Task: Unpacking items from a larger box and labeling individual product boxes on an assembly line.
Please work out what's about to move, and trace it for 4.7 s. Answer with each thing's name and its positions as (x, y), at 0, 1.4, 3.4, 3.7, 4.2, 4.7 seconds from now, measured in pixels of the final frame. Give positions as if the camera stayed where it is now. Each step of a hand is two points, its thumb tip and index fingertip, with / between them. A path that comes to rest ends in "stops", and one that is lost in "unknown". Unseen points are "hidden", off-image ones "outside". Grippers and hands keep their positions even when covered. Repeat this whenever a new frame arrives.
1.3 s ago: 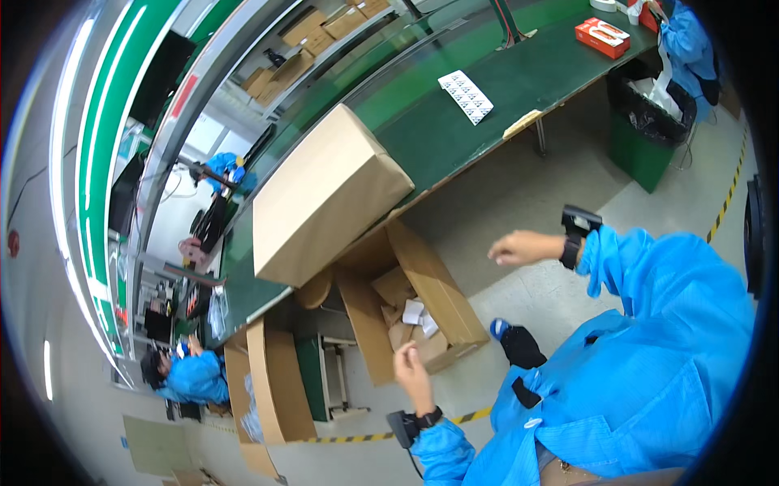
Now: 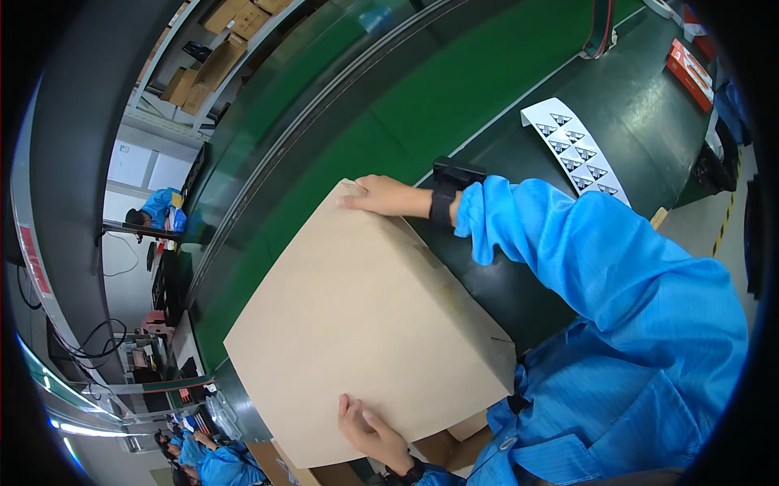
brown wrapping paper: (359, 322) (353, 359) (418, 318) (426, 311) (459, 309) (438, 362)
left hand: (366, 413)/(360, 405) (422, 348)/(403, 326) (393, 255)/(386, 234) (486, 344)/(462, 287) (469, 387)/(447, 357) (473, 390)/(463, 368)
right hand: (343, 205)/(364, 207) (363, 174)/(376, 187) (480, 291)/(481, 282) (540, 254)/(528, 253) (465, 281)/(437, 268) (429, 260)/(410, 237)

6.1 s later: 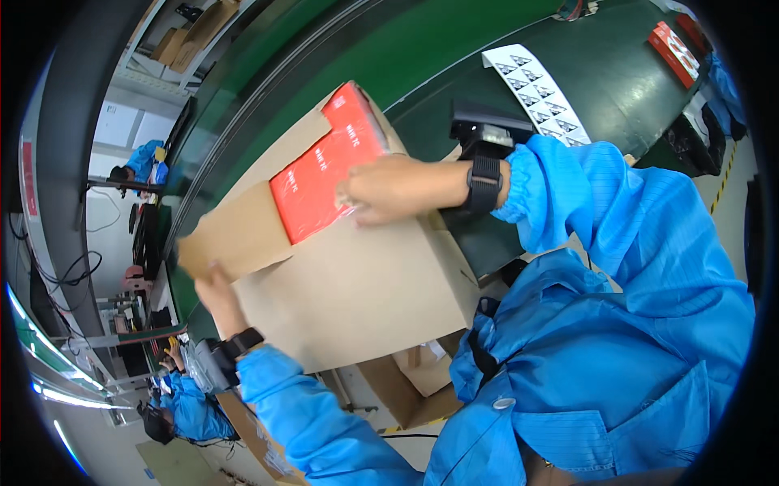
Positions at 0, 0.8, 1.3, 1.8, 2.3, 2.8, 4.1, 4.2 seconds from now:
brown wrapping paper: (341, 267) (318, 315) (397, 306) (489, 200) (246, 186) (225, 229) (262, 357) (279, 354)
left hand: (211, 262)/(206, 258) (266, 434)/(269, 432) (377, 366)/(354, 347) (249, 335)/(223, 335) (239, 353)/(235, 355) (287, 358)/(282, 363) (300, 366)/(302, 362) (321, 377)/(325, 367)
right hand: (358, 224)/(349, 197) (322, 290)/(308, 284) (492, 316)/(476, 308) (511, 330)/(510, 322) (276, 118)/(271, 105) (264, 137)/(267, 131) (366, 425)/(352, 428) (387, 416)/(379, 415)

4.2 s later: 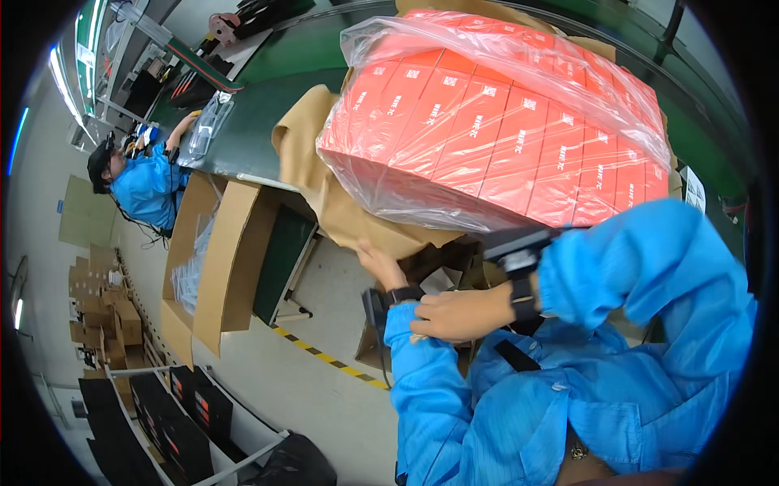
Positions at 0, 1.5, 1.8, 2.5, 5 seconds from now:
brown wrapping paper: (329, 182) (660, 207) stops
clear plastic bag: (463, 164) (551, 159) (553, 185) (536, 148) hidden
left hand: (360, 241)/(369, 236) (413, 135)/(434, 98) (363, 120)/(369, 89) (389, 109)/(388, 78) unknown
right hand: (437, 339)/(425, 331) (655, 220)/(650, 200) (652, 279)/(657, 253) (653, 227)/(651, 207) unknown

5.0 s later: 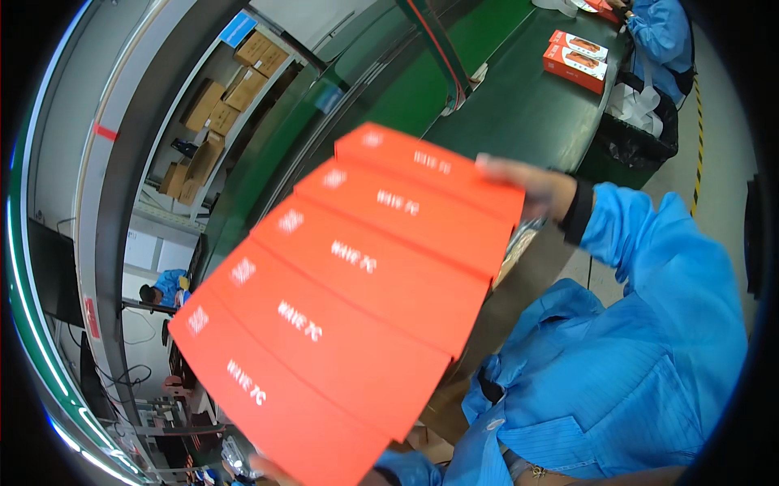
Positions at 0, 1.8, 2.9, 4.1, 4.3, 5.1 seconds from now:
stack of orange phone boxes: (347, 286) (506, 112) stops
stack of orange phone boxes: hidden (321, 368) (347, 378) (345, 389) (355, 388) (359, 427)
left hand: (287, 461)/(259, 465) (422, 384)/(426, 363) (331, 421)/(326, 430) (323, 444)/(312, 446) (340, 445)/(339, 443) (402, 472)/(405, 453)
right hand: (476, 159)/(449, 186) (466, 269)/(415, 225) (416, 332)/(418, 324) (367, 360)/(363, 355) (388, 358)/(385, 347) (377, 480)/(346, 448)

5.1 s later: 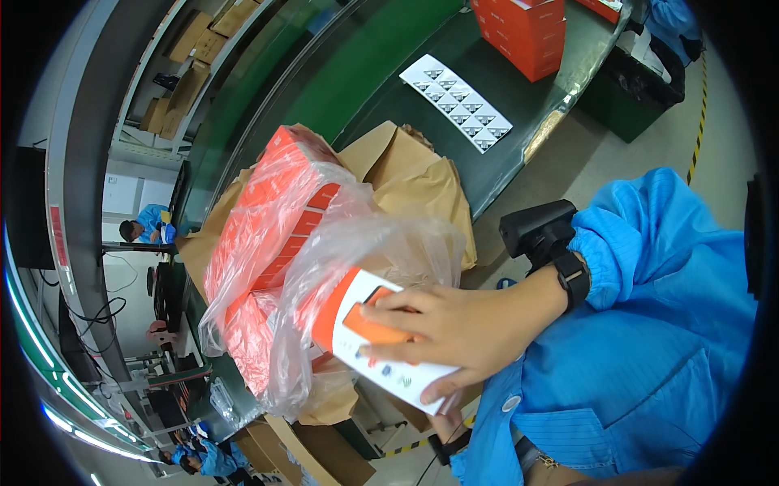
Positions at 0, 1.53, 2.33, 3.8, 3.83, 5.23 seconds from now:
stack of orange phone boxes: (377, 334) outside stops
stack of orange phone boxes: (253, 340) (253, 340) (253, 340) (400, 374) (412, 365) (443, 71)
white label sheet: (456, 102) (456, 102) (456, 102) (456, 102) (456, 102) (415, 114)
left hand: (423, 400)/(422, 377) (469, 91)/(473, 89) (468, 269)/(479, 264) (435, 397)/(434, 379) (446, 386)/(444, 369) (414, 109)/(395, 112)
right hand: (430, 395)/(378, 349) outside (640, 7)/outside (423, 382)/(370, 362) (437, 374)/(376, 353) (444, 68)/(434, 34)

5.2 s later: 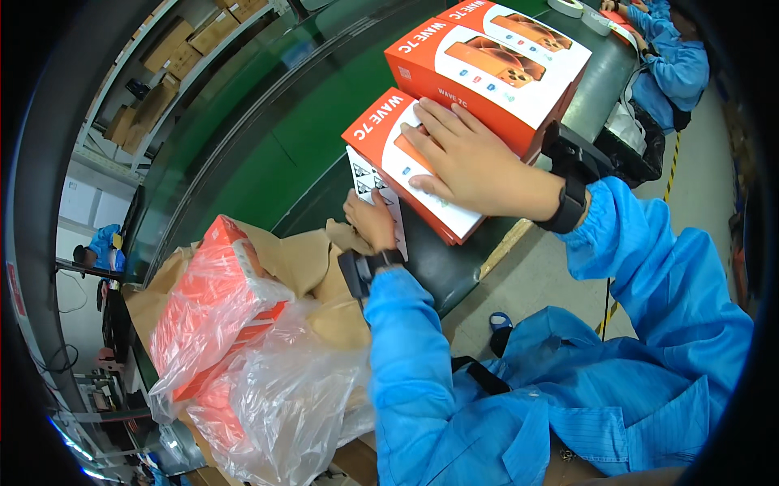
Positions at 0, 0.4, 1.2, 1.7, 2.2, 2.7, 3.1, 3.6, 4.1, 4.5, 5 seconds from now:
clear plastic bag: (292, 401) (292, 401) (292, 401) (288, 402) (259, 426) stops
stack of orange phone boxes: (414, 164) (420, 167) (451, 144) stops
stack of orange phone boxes: (219, 413) (219, 413) (219, 413) (219, 413) (233, 428) (250, 436) outside (248, 356) (333, 225) (383, 194) (427, 142)
white label sheet: (375, 194) (354, 190) (356, 164) stops
left hand: (374, 191)/(353, 191) (330, 163)/(329, 161) (363, 343)/(365, 332) (312, 442)/(311, 446) (233, 424)/(226, 420) (244, 445)/(252, 439) outside (265, 370)/(271, 312) (364, 253)/(387, 233) (394, 235)/(393, 221) (414, 181)/(424, 168)
right hand: (417, 180)/(412, 128) (454, 224)/(430, 171) (473, 382)/(442, 369) (296, 433)/(289, 424) (272, 429)/(260, 410) (267, 425)/(270, 389) outside/(269, 485) outside/(176, 455) (337, 308)/(306, 254) (389, 261)/(363, 216) (449, 195)/(429, 137)

